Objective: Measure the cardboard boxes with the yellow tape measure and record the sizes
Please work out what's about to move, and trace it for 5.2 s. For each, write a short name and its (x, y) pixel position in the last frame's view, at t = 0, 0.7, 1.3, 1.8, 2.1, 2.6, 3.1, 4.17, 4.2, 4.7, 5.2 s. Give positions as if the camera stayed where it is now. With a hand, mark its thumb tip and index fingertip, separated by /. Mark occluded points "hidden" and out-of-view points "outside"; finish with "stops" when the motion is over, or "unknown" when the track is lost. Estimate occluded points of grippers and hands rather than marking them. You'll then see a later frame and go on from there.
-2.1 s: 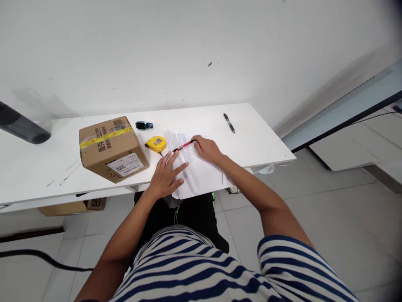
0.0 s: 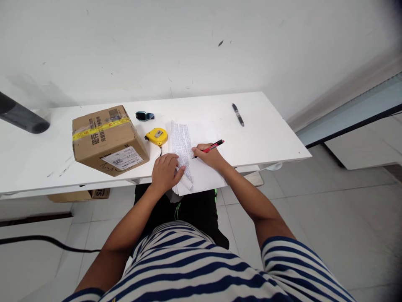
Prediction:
small cardboard box with yellow tape: (109, 140) (109, 140) (109, 140) (109, 140) (109, 140) (112, 153) (117, 160) (115, 157) (115, 157) (115, 160) (124, 158)
yellow tape measure: (157, 136) (157, 136) (157, 136) (157, 136) (157, 136) (153, 141) (85, 126) (149, 127) (151, 127) (96, 129) (85, 111)
red pen: (209, 148) (209, 148) (210, 148) (204, 141) (185, 141) (176, 150) (176, 150) (176, 150) (176, 150) (176, 150) hidden
white paper sheets with notes: (196, 159) (196, 159) (196, 159) (198, 148) (194, 148) (186, 158) stops
left hand: (183, 167)/(179, 167) (183, 167)/(178, 167) (183, 166)/(179, 166) (184, 155)/(185, 154) (179, 165)/(183, 160) (81, 146)/(62, 136) (80, 155)/(68, 140) (77, 153)/(78, 139) (76, 153)/(78, 139) (76, 154)/(73, 139) (83, 156)/(65, 149)
right hand: (192, 148)/(197, 157) (193, 149)/(199, 157) (194, 148)/(200, 156) (193, 133)/(193, 137) (194, 133)/(186, 124) (148, 152)/(152, 139) (62, 140)/(46, 123) (138, 139)/(132, 129) (140, 139)/(134, 129) (80, 145)/(69, 123) (67, 122)/(50, 72)

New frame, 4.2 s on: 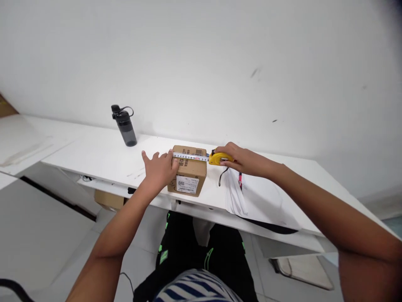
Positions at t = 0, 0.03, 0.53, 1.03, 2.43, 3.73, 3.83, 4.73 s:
small cardboard box with yellow tape: (187, 171) (187, 171) (186, 173) (194, 174) stops
yellow tape measure: (220, 158) (222, 158) (185, 148) (185, 137) (192, 142) stops
left hand: (175, 159)/(174, 151) (175, 159)/(174, 151) (174, 160)/(171, 151) (181, 162)/(166, 155) (187, 147)/(187, 147) (187, 143)/(186, 145) (187, 144)/(186, 146) (185, 146)/(187, 147)
right hand: (221, 163)/(213, 155) (222, 163)/(215, 156) (185, 155)/(181, 141) (184, 141)/(190, 117) (188, 149)/(188, 137) (187, 147)/(193, 130) (186, 146)/(193, 131) (190, 149)/(192, 138)

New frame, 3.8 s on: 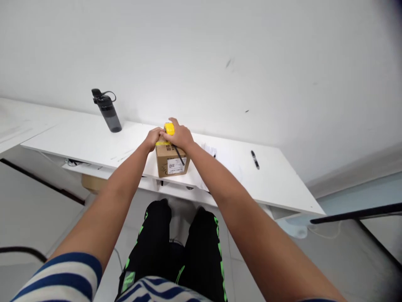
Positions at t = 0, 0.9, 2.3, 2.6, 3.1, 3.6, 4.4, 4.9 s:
small cardboard box with yellow tape: (173, 158) (173, 158) (174, 157) (173, 156) (166, 154) (145, 165) (173, 159) (173, 156)
yellow tape measure: (170, 129) (168, 131) (181, 126) (190, 133) (186, 139) (145, 144) (177, 136) (176, 133)
left hand: (165, 132)/(163, 134) (163, 134)/(165, 135) (163, 134)/(165, 135) (166, 132)/(164, 140) (156, 131)/(155, 141) (128, 167)/(127, 160) (154, 141)/(159, 148) (166, 149)/(166, 151)
right hand: (162, 134)/(170, 120) (165, 136)/(168, 127) (178, 124)/(186, 122) (184, 133)/(192, 132) (182, 142)/(186, 138) (144, 149)/(149, 140) (176, 141)/(180, 132) (174, 142)/(178, 132)

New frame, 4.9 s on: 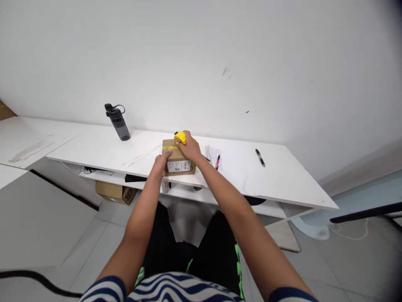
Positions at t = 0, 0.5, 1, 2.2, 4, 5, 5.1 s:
small cardboard box with yellow tape: (178, 159) (182, 163) (181, 160) (179, 159) (176, 149) (183, 151) (183, 150)
yellow tape measure: (180, 138) (166, 144) (190, 144) (201, 143) (203, 170) stops
red pen: (217, 163) (217, 163) (217, 163) (217, 163) (222, 164) (239, 163) (239, 163)
left hand: (172, 153)/(172, 154) (175, 153)/(174, 156) (173, 152)/(163, 144) (172, 152)/(164, 144) (166, 144)/(167, 139) (193, 138)/(187, 134) (193, 139)/(188, 132)
right hand: (179, 145)/(182, 136) (168, 152)/(163, 143) (196, 152)/(192, 143) (208, 150)/(205, 142) (219, 158)/(223, 154) (227, 161)/(234, 168) (227, 162)/(234, 169)

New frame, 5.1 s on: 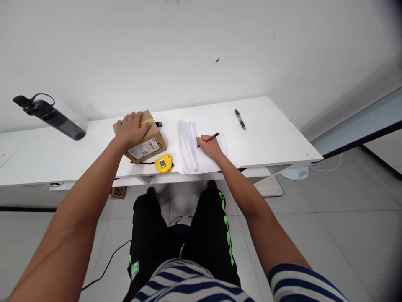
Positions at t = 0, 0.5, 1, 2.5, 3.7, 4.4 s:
small cardboard box with yellow tape: (142, 139) (141, 140) (142, 140) (140, 140) (133, 144) (121, 162)
yellow tape measure: (164, 164) (164, 164) (164, 164) (164, 164) (145, 187) (159, 209)
red pen: (209, 139) (208, 140) (209, 140) (207, 140) (193, 147) (193, 147)
left hand: (148, 123)/(142, 114) (149, 122)/(142, 114) (148, 122)/(142, 115) (148, 123)/(141, 115) (132, 126)/(131, 119) (136, 131)/(144, 120)
right hand: (197, 139)/(206, 146) (198, 140)/(205, 146) (199, 140)/(206, 146) (206, 137)/(205, 131) (156, 185)/(157, 170) (174, 189)/(190, 196)

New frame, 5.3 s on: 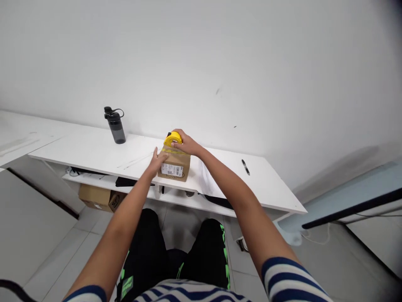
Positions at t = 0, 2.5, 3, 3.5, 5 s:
yellow tape measure: (173, 138) (175, 144) (184, 160) (188, 167) (160, 149)
right hand: (172, 145)/(171, 135) (174, 148)/(174, 141) (183, 164)/(181, 153) (186, 171)/(185, 160) (158, 155)/(158, 143)

